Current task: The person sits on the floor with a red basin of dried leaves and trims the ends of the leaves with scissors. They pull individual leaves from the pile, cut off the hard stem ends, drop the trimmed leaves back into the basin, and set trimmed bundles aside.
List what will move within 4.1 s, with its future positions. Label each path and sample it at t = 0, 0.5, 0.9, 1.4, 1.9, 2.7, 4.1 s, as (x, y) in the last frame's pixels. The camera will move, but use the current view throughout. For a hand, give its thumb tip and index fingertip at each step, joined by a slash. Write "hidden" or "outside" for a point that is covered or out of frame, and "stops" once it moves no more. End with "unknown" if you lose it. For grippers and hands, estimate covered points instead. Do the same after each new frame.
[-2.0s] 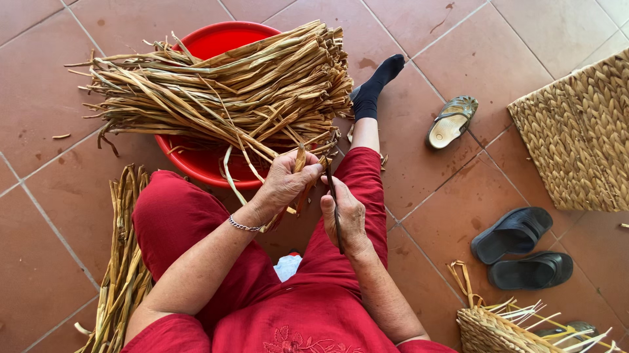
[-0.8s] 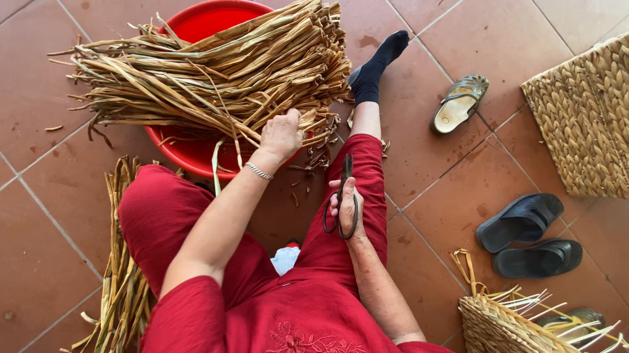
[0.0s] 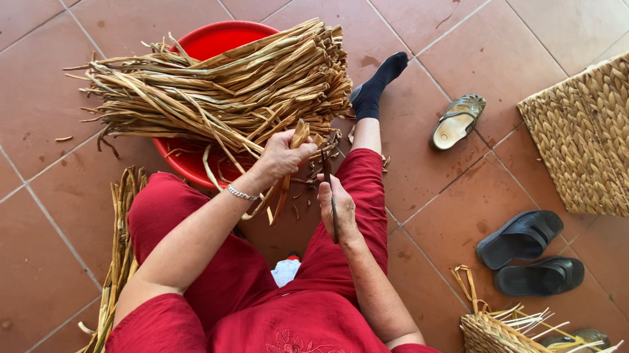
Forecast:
black metal scissors: (330, 191) (324, 191) (325, 190) (342, 197) (343, 196) (324, 181) (347, 191)
left hand: (313, 146)/(312, 148) (312, 159)/(314, 162) (315, 163)/(314, 167) (303, 131)/(303, 124) (316, 152)/(319, 147) (311, 146)/(309, 148) (319, 162)/(310, 147)
right hand: (324, 183)/(322, 176) (318, 186)/(316, 178) (320, 187)/(318, 178) (355, 178)/(330, 186) (350, 181)/(330, 188) (317, 172)/(315, 168) (360, 173)/(335, 181)

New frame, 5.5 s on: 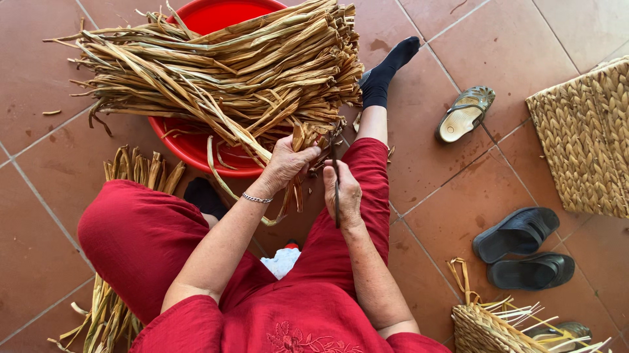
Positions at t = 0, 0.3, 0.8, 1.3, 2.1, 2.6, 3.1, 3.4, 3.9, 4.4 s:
black metal scissors: (336, 181) (344, 160) (343, 162) (330, 179) (345, 175) (341, 173) (342, 170) (340, 171) (355, 152) (335, 158)
bunch of long dried leaves: (236, 132) (236, 133) (233, 133) (233, 133) (218, 127) (214, 125) (213, 117) (210, 117) (214, 134) (205, 141)
left hand: (318, 148)/(317, 147) (322, 156)/(321, 157) (317, 148)/(318, 146) (319, 149)/(318, 148) (272, 124)/(277, 130) (287, 116)/(281, 100) (289, 115)/(287, 104) (302, 111)/(296, 107) (327, 159)/(325, 153) (304, 157)/(303, 145)
right hand: (327, 166)/(330, 161) (330, 154)/(330, 155) (341, 157)/(326, 155) (323, 170)/(323, 167) (350, 160)/(329, 173) (346, 161)/(328, 174) (343, 157)/(328, 171) (340, 158)/(326, 171) (341, 147)/(338, 150) (322, 153)/(316, 151)

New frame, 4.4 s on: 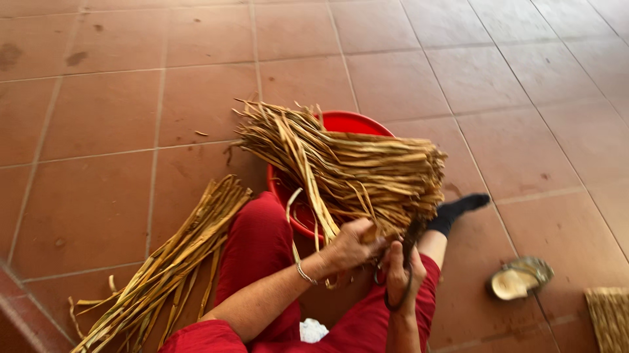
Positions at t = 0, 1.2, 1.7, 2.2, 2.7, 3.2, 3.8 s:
black metal scissors: (406, 255) (377, 268) (375, 269) (387, 276) (388, 276) (398, 273) (395, 280)
bunch of long dried leaves: (317, 196) (320, 195) (319, 196) (295, 193) (290, 198) (329, 203) (327, 210)
left hand: (385, 241)/(387, 232) (369, 241)/(371, 244) (368, 248)/(368, 250) (354, 215)/(349, 203) (357, 220)/(362, 211) (399, 240)/(399, 237) (391, 251)/(387, 252)
right hand: (397, 246)/(390, 242) (376, 261)/(371, 258) (377, 264)/(368, 262) (398, 264)/(374, 269) (396, 266)/(375, 271) (398, 263)/(392, 257) (396, 273)/(386, 277)

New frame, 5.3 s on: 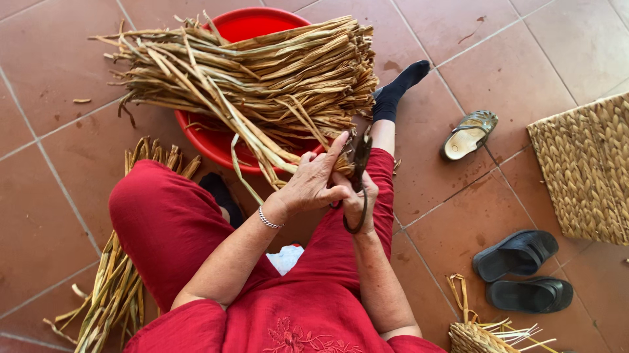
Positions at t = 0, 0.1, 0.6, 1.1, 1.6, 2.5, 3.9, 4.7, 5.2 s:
black metal scissors: (358, 176) (361, 180) (368, 178) (435, 192) (452, 268) (474, 271) (329, 237) (315, 195) (336, 184)
bunch of long dried leaves: (258, 142) (255, 142) (266, 146) (315, 138) (307, 164) (306, 159) (181, 102) (262, 149) (242, 138)
left hand: (349, 193)/(342, 135) (355, 190)/(348, 139) (350, 177)/(350, 139) (316, 180)/(354, 183) (283, 116)/(285, 122) (260, 101)/(258, 93) (191, 78)/(195, 76) (283, 154)/(287, 140) (254, 140)/(259, 144)
right hand: (339, 175)/(340, 165) (343, 174)/(343, 164) (352, 172)/(352, 168) (416, 179)/(413, 176) (433, 257)/(432, 249) (466, 265)/(461, 253) (319, 249)/(312, 222) (311, 197)/(303, 189) (355, 189)/(321, 168)

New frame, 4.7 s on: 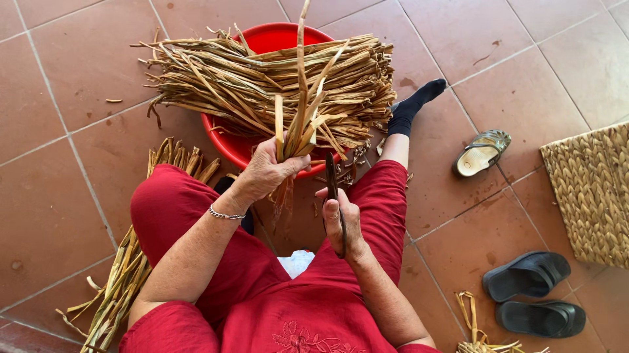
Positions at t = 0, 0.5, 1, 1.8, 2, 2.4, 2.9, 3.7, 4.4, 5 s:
black metal scissors: (334, 199) (354, 190) (386, 184) (413, 191) (413, 195) (439, 187) (391, 198) (395, 200) (388, 186) (396, 179)
bunch of long dried leaves: (287, 152) (269, 141) (274, 147) (281, 158) (281, 157) (281, 157) (292, 171) (296, 183) (297, 199) (301, 210)
left hand: (307, 158)/(312, 145) (281, 143)/(284, 147) (279, 156)/(282, 160) (284, 169)/(285, 173) (284, 169)/(285, 174) (286, 168)/(287, 174) (302, 181)/(308, 180) (306, 197)/(309, 196) (313, 193)/(331, 190) (321, 213)/(334, 215)
right hand: (331, 201)/(322, 194) (373, 196)/(340, 175) (406, 184)/(371, 165) (407, 193)/(405, 161) (414, 194)/(398, 173) (443, 187)/(420, 174) (389, 201)/(379, 179) (389, 206)/(384, 182) (401, 188)/(365, 173) (404, 177)/(374, 160)

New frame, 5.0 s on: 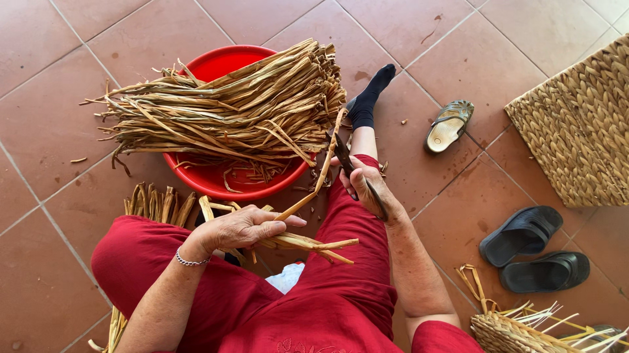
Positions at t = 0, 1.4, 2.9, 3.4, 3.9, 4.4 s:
black metal scissors: (355, 175) (350, 195) (306, 212) (314, 196) (324, 190) (324, 179)
bunch of long dried leaves: (267, 227) outside hidden hidden hidden hidden
small bunch of long dried leaves: hidden hidden hidden hidden (227, 130) (229, 164)
left hand: (286, 226)/(303, 224) outside (96, 181)/(99, 179) (272, 145)/(274, 113) (273, 125)/(273, 121) (288, 172)/(294, 179)
right hand: (358, 172)/(333, 160) (355, 167)/(332, 182) (285, 204)/(291, 204) (301, 191)/(301, 190) (312, 185)/(311, 183) (316, 176)/(313, 170)

